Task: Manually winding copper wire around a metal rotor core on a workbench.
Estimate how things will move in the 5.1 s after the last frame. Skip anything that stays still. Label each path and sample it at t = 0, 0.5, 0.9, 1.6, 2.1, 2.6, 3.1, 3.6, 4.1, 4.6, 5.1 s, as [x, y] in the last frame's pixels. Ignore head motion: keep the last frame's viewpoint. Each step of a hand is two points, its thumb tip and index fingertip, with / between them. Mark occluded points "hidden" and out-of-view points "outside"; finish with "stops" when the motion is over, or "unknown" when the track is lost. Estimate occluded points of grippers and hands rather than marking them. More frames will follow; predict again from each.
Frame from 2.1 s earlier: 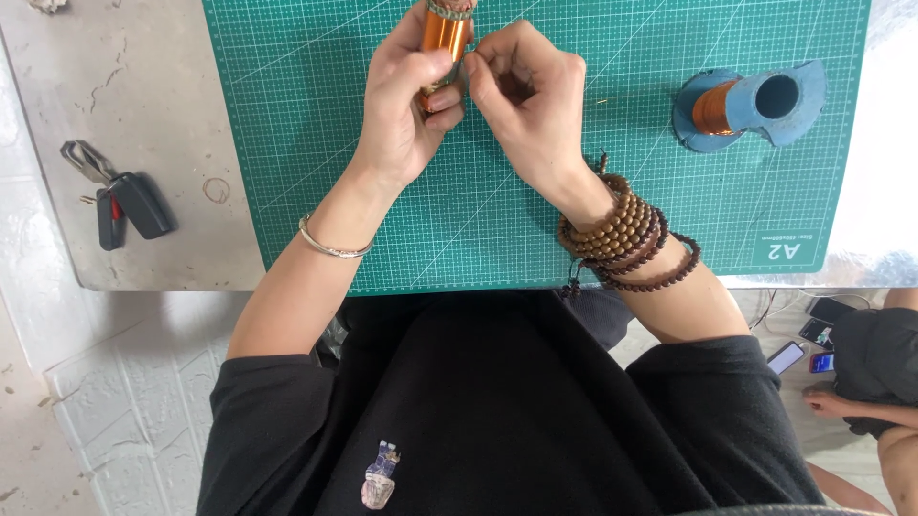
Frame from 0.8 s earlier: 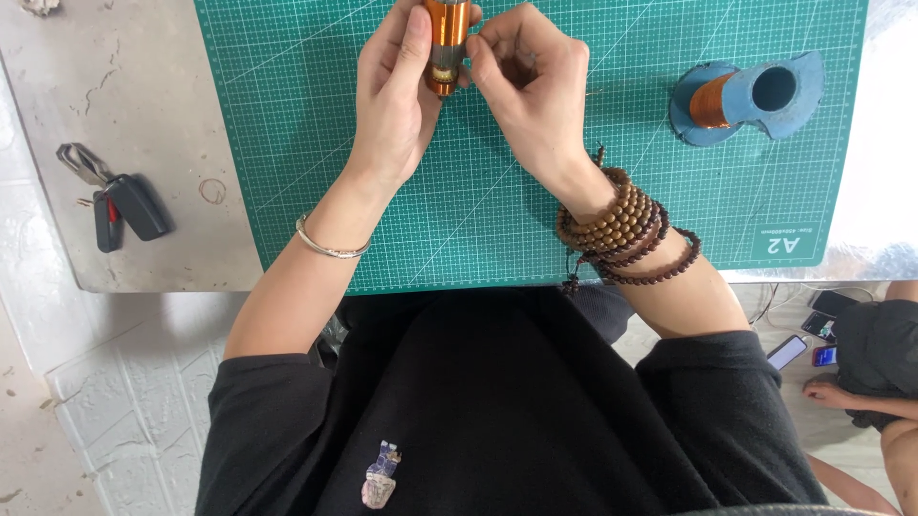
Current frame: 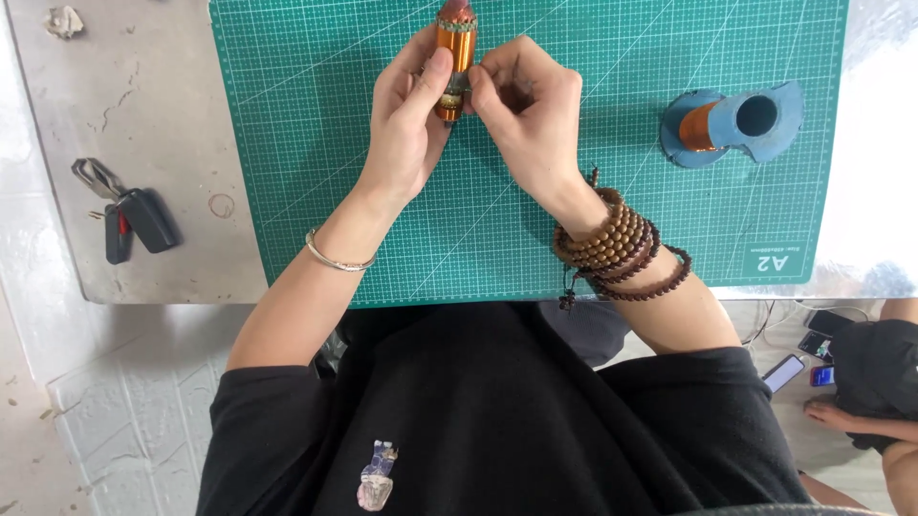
left hand: [444, 55]/[470, 20] [446, 70]/[477, 33] [459, 78]/[477, 40] [439, 54]/[468, 42] [433, 49]/[468, 32] [415, 45]/[466, 45] [433, 51]/[471, 41] [453, 80]/[469, 62] [455, 85]/[475, 46] [425, 46]/[475, 15] [427, 49]/[468, 27]

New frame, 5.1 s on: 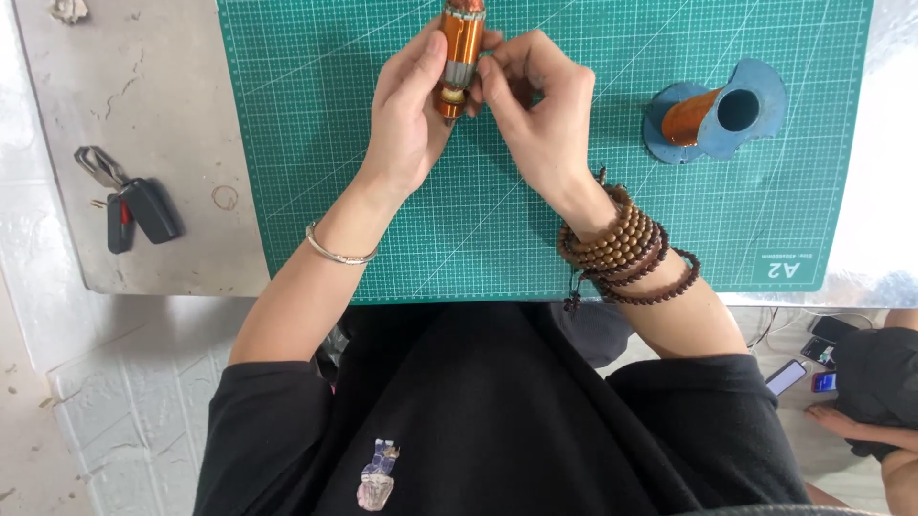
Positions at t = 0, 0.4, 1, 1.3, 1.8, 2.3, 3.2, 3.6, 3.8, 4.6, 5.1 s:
left hand: [439, 42]/[481, 21] [454, 72]/[483, 22] [450, 78]/[485, 22] [453, 82]/[490, 29] [443, 43]/[490, 17] [442, 42]/[487, 41] [453, 66]/[490, 41] [457, 70]/[485, 58] [455, 57]/[476, 65] [462, 75]/[486, 37] [456, 50]/[485, 40]

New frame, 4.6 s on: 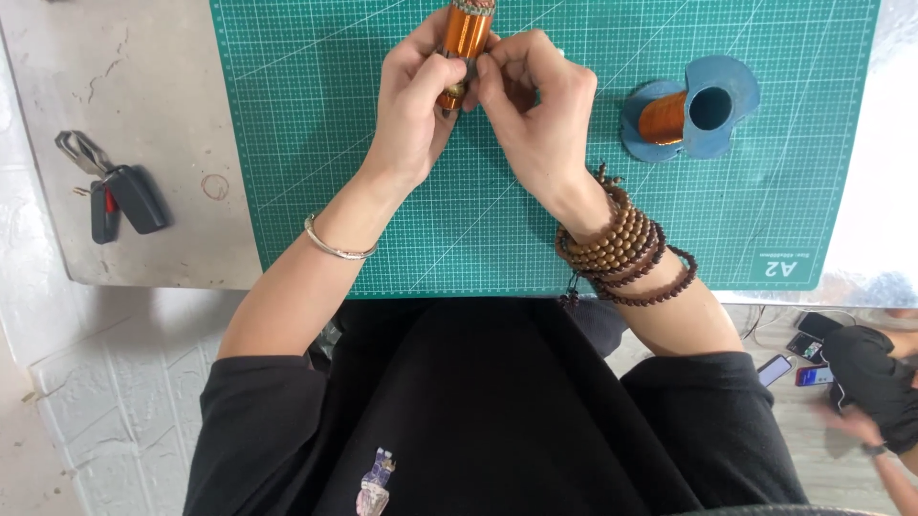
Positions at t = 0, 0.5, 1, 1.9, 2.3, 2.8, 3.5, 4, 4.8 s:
left hand: [466, 63]/[492, 23] [462, 36]/[491, 27] [463, 36]/[486, 33] [464, 62]/[488, 28] [462, 66]/[478, 34] [448, 28]/[489, 23] [474, 60]/[483, 51] [454, 28]/outside [456, 23]/[492, 19]
right hand: [480, 58]/[488, 77] [498, 50]/[506, 75] [493, 57]/[500, 78] [478, 57]/[486, 79] [478, 62]/[486, 82] [480, 59]/[490, 77] [475, 65]/[482, 85] [488, 53]/[491, 72] [480, 53]/[486, 74]

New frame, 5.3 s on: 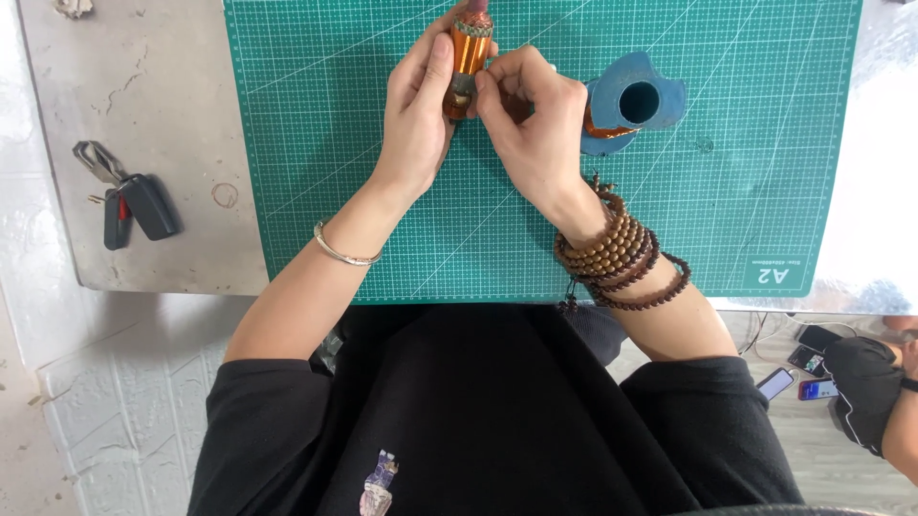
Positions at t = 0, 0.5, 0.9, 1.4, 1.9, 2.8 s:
copper-wound metal rotor: [468, 56] [461, 55] [467, 49] [466, 46] [459, 51] [434, 37]
blue spool of copper wire: [627, 107] [627, 107] [627, 107] [627, 107] [627, 107] [600, 109]
left hand: [445, 43]/[477, 8] [461, 60]/[489, 35] [455, 45]/outside [460, 66]/[489, 21] [469, 76]/[487, 47] [445, 48]/[454, 24]
right hand: [480, 74]/[486, 92] [484, 71]/[489, 88] [492, 65]/[494, 87] [492, 64]/[493, 83] [489, 66]/[490, 87] [590, 108]/[602, 135]

